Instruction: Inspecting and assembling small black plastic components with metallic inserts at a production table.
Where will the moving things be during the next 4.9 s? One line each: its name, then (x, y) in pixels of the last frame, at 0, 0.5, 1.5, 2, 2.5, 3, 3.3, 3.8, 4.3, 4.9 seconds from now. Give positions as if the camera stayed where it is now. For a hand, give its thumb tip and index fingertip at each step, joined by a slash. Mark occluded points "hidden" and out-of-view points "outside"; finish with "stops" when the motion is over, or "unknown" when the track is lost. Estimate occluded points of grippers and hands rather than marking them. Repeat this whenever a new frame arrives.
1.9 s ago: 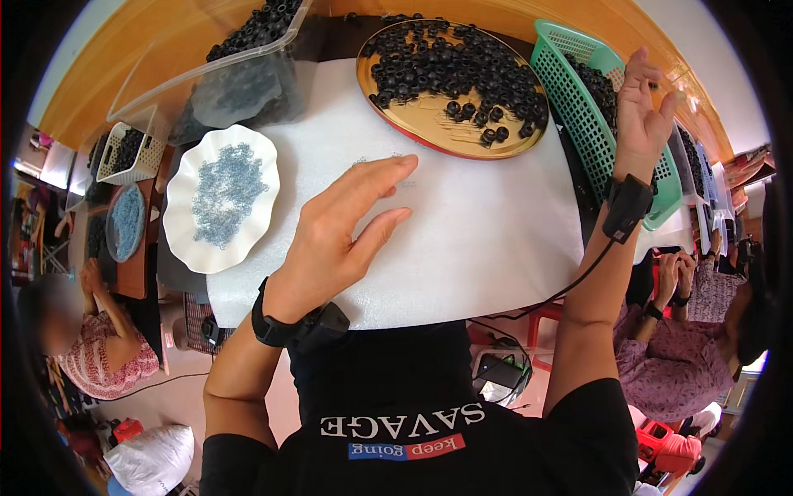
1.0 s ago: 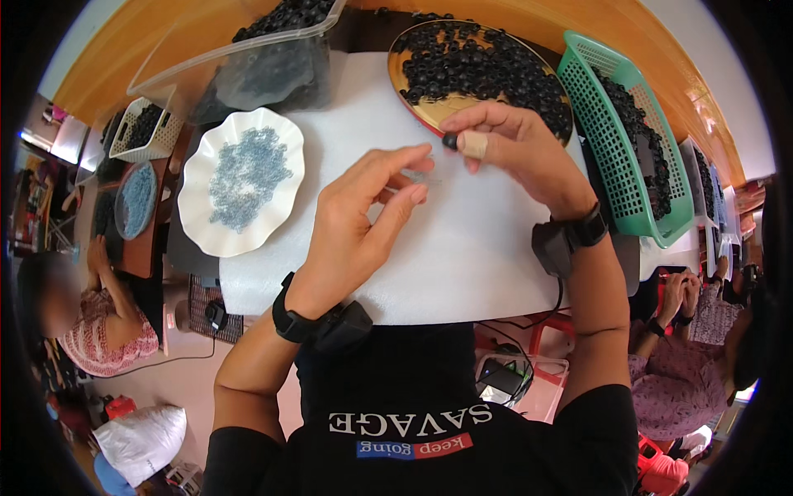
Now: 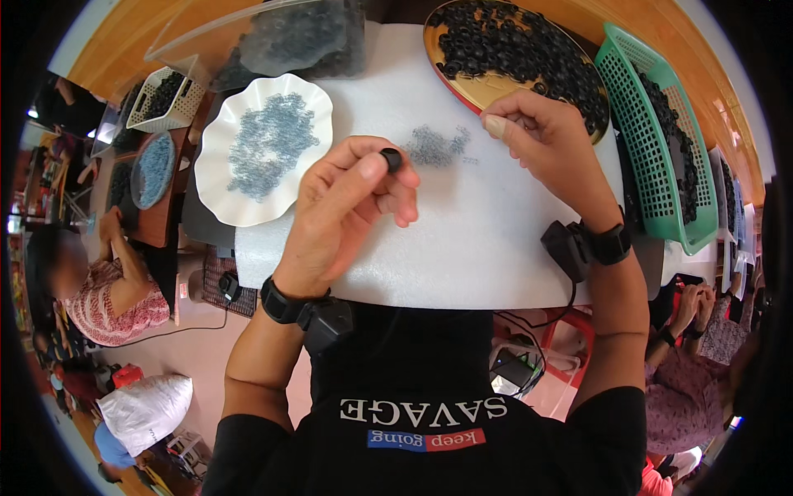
black plastic housing: (390, 160) (372, 170) (454, 181) (453, 174) (453, 163) (450, 160) (449, 155) (434, 133) stops
small metal spring: (471, 161) (465, 159) hidden hidden (462, 161) (458, 157) (456, 151) (439, 130) stops
black plastic plunger: hidden hidden hidden hidden hidden hidden (525, 88) (474, 97) (467, 108) (457, 123)
left hand: (374, 163)/(396, 154) (365, 180)/(373, 163) (450, 203)/(453, 176) (454, 190)/(460, 166) (449, 177)/(456, 157) (444, 172)/(455, 151) (442, 167)/(453, 146) (432, 149)/(440, 122) (436, 154)/(446, 126) (432, 144)/(445, 121)
right hand: (492, 126)/(490, 123) (484, 159)/(483, 152) (480, 189)/(471, 181) (475, 174)/(465, 167) (623, 54)/(611, 57) (536, 100)/(534, 97) (531, 97)/(525, 85) (488, 108)/(471, 83) (476, 119)/(461, 104) (476, 130)/(460, 107)

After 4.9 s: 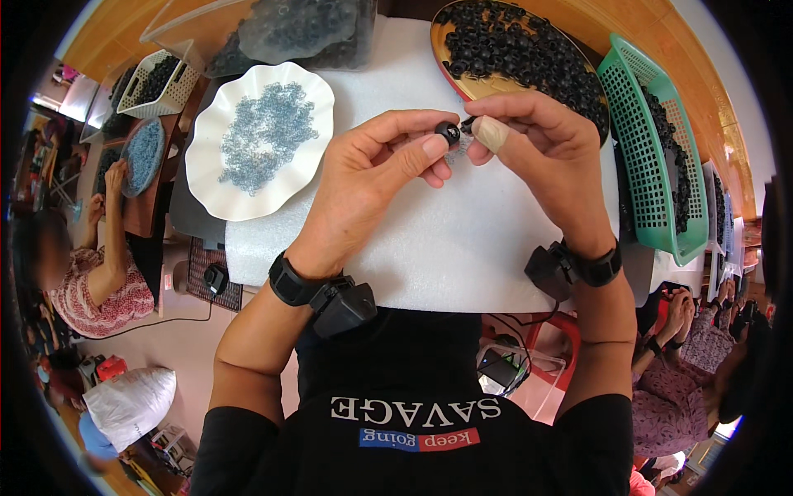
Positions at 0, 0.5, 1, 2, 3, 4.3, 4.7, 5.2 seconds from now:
black plastic housing: (447, 133) (446, 135) (449, 137) (459, 157) (471, 169) (452, 162) (452, 154) (457, 130)
black plastic plunger: (467, 125) (462, 130) (462, 133) (473, 156) hidden hidden hidden hidden
left hand: (440, 145)/(453, 122) (440, 147)/(449, 123) (445, 150)/(452, 128) (457, 167)/(464, 149) (469, 186)/(491, 150) (453, 174)/(475, 139) (453, 167)/(473, 133) (467, 175)/(461, 101)
right hand: (486, 134)/(470, 109) (480, 142)/(466, 121) (477, 144)/(467, 124) (480, 167)/(475, 141) (508, 158)/(458, 184) (477, 148)/(444, 171) (480, 129)/(447, 161) (483, 125)/(428, 134)

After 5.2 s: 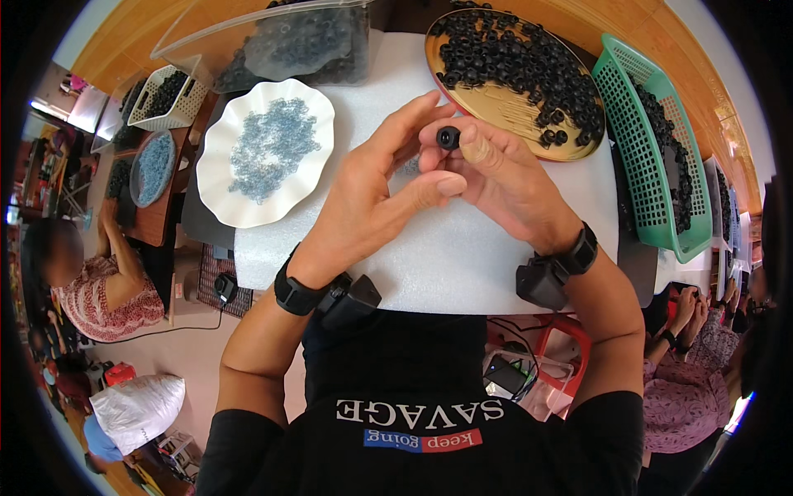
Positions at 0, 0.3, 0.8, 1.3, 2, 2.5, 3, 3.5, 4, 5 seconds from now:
black plastic housing: (447, 138) (439, 146) (438, 149) (677, 67) hidden hidden hidden hidden hidden hidden
black plastic housing: hidden hidden hidden hidden hidden (484, 133) (450, 153) (425, 175) (417, 181) (366, 186)
left hand: (458, 180)/(451, 110) (478, 173)/(459, 129) (471, 172)/(459, 128) (454, 154)/(443, 103) (453, 162)/(458, 136) (451, 169)/(457, 133) (450, 174)/(454, 144) (422, 176)/(436, 164) (418, 194)/(430, 166) (358, 190)/(371, 175)
right hand: (470, 131)/(421, 142) (447, 157)/(420, 143) (444, 162)/(422, 148) (690, 82)/(668, 60) (541, 95)/(539, 87) (492, 119)/(469, 98) (456, 135)/(436, 125) (569, 62)/(554, 55) (526, 89)/(524, 84) (485, 135)/(473, 129)

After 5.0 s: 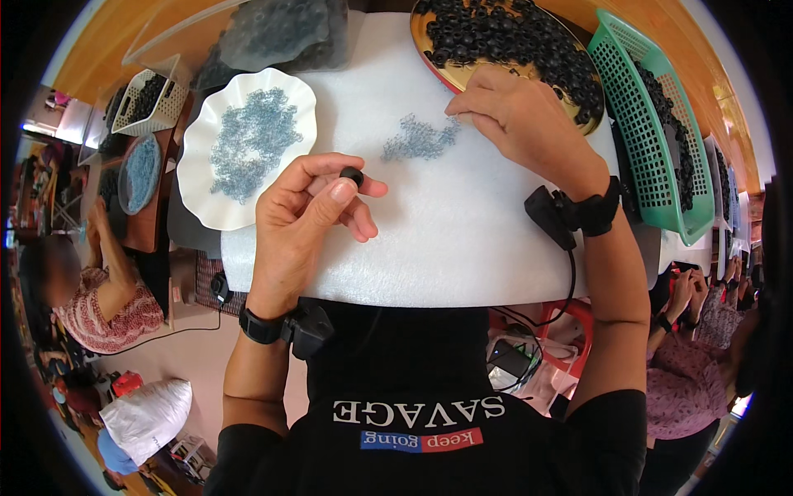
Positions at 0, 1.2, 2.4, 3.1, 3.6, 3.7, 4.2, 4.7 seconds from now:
black plastic housing: (352, 177) (385, 172) (414, 148) (369, 211) (373, 207) (375, 207) (407, 184) (406, 165)
small metal spring: hidden hidden hidden hidden hidden hidden (464, 130) (459, 153)
left hand: (344, 182)/(358, 164) (383, 179)/(384, 158) (399, 151)/(413, 133) (363, 218)/(368, 199) (367, 221)/(374, 197) (367, 219)/(374, 195) (398, 192)/(407, 175) (400, 170)/(411, 157)
right hand: (478, 116)/(465, 109) (477, 122)/(468, 108) (439, 149)/(413, 132) (471, 146)/(469, 140) (477, 130)/(463, 120) (478, 129)/(464, 120) (484, 133)/(477, 123) (492, 152)/(490, 141)

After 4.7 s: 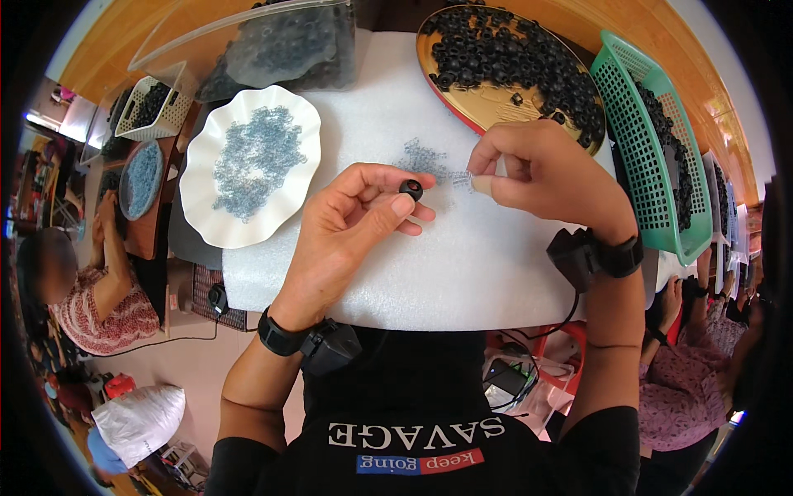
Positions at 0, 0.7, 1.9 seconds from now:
black plastic housing: (410, 190) (432, 198) (427, 204)
small metal spring: (462, 179) (447, 203) (432, 201)
left hand: (404, 196)/(415, 182) (426, 215)/(431, 189) (423, 214)/(428, 196)
right hand: (495, 178)/(494, 167) (465, 215)/(466, 212) (516, 99)/(511, 88)

